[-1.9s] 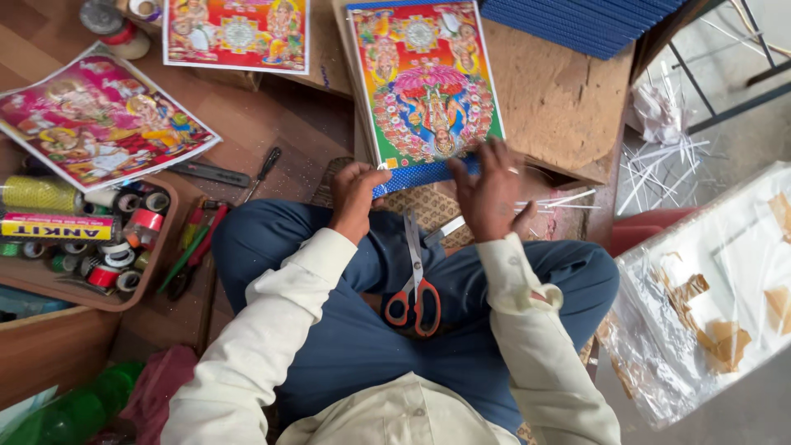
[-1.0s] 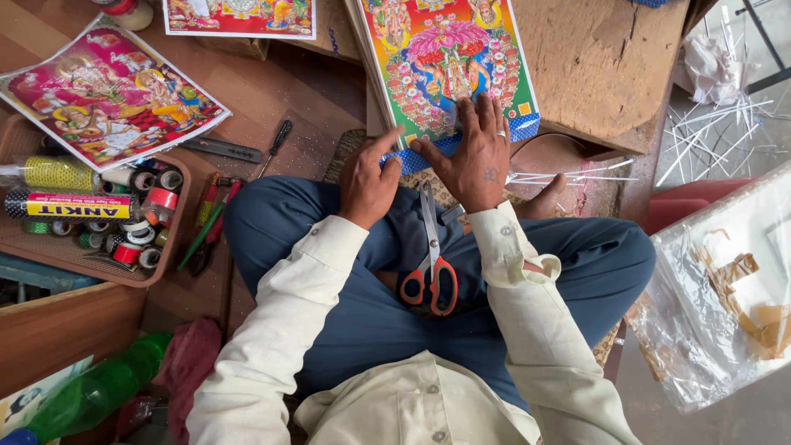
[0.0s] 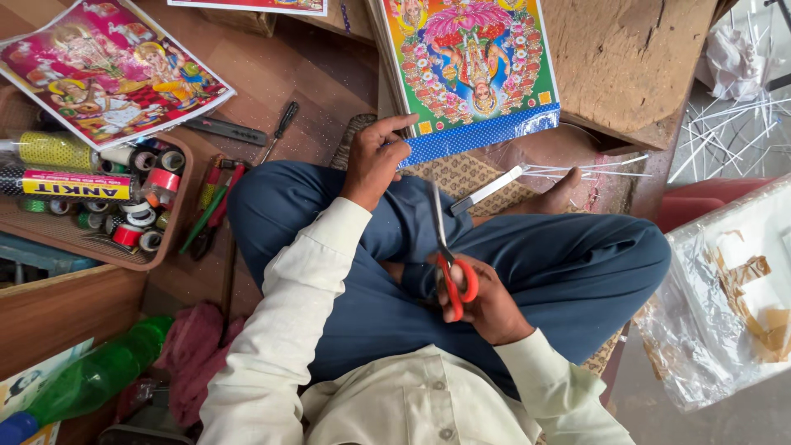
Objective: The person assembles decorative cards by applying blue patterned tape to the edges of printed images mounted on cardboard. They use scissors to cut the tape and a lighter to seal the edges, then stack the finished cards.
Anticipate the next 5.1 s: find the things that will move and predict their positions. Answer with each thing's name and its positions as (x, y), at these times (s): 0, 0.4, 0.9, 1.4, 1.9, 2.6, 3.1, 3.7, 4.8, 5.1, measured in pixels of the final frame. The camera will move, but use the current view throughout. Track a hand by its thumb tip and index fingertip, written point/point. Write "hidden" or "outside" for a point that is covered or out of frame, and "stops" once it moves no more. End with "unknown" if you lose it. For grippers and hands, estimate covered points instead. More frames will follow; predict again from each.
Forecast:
deity picture card with blue dotted tape edging: (471, 49) (471, 49) (471, 51) (471, 49) (468, 43) (467, 43) (461, 34) (528, 36) (524, 173) (522, 165)
orange-handled scissors: (446, 255) (433, 230) (433, 226) (435, 237) (453, 262) stops
small roll of blue tape: hidden hidden hidden hidden hidden (355, 125) (337, 122) (317, 118) stops
left hand: (405, 147)/(416, 115) (406, 145)/(415, 116) (406, 146)/(415, 116) (404, 144)/(415, 114) (403, 143)/(414, 115) (359, 135)/(361, 86) (319, 106)/(334, 80) (333, 60)/(317, 34) (456, 130)/(447, 102) (453, 108)/(450, 102)
right hand: (455, 265)/(430, 262) (433, 255)/(416, 233) (427, 253)/(420, 226) (426, 274)/(422, 242) (449, 220)/(450, 184) (443, 122)/(471, 89) (427, 136)/(422, 135) (541, 125)/(544, 121) (620, 172)/(636, 154) (633, 158)/(629, 155)

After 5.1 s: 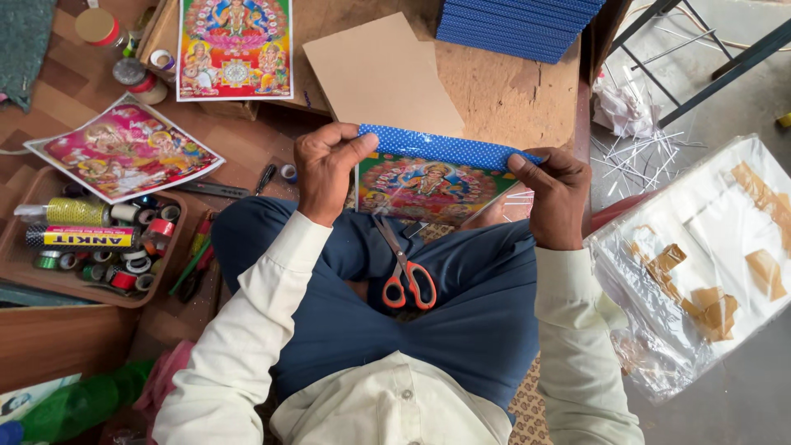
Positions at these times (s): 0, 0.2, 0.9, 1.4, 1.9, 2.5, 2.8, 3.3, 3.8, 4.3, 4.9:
deity picture card with blue dotted tape edging: (435, 176) (431, 180) (431, 179) (422, 182) (419, 179) (399, 168) (410, 163) (400, 157) (409, 165) stops
long metal stapler: (413, 230) (413, 230) (413, 230) (413, 230) (413, 230) (413, 230) (413, 230) (445, 214) (472, 233) (504, 244) (470, 223)
left hand: (373, 137)/(373, 135) (368, 140)/(370, 141) (378, 142)/(377, 149) (379, 143)/(380, 149) (369, 138)/(376, 146) (345, 138)/(349, 141) (346, 135)/(350, 139) (336, 121)/(341, 128) (342, 140)/(345, 147) (344, 154)/(347, 162) (346, 154)/(350, 160)
right hand: (515, 162)/(514, 161) (510, 162)/(511, 161) (477, 166)/(513, 110) (452, 155)/(459, 155) (441, 153)/(451, 147) (423, 155)/(426, 131) (486, 151)/(493, 122) (434, 221)/(434, 216) (445, 242)/(450, 233) (483, 216)/(497, 201) (453, 196)/(452, 181)

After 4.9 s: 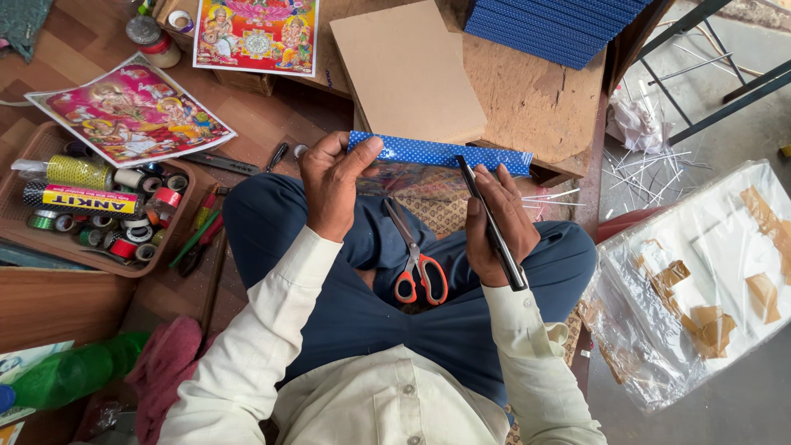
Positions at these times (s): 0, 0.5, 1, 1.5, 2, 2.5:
long metal stapler: (491, 222) (486, 217) (482, 231) (471, 233) (498, 223) (403, 294)
right hand: (479, 193)/(481, 177) (472, 187)/(475, 171) (476, 188)/(476, 178) (471, 200)/(468, 189) (491, 193)/(492, 180) (406, 281)/(400, 268)

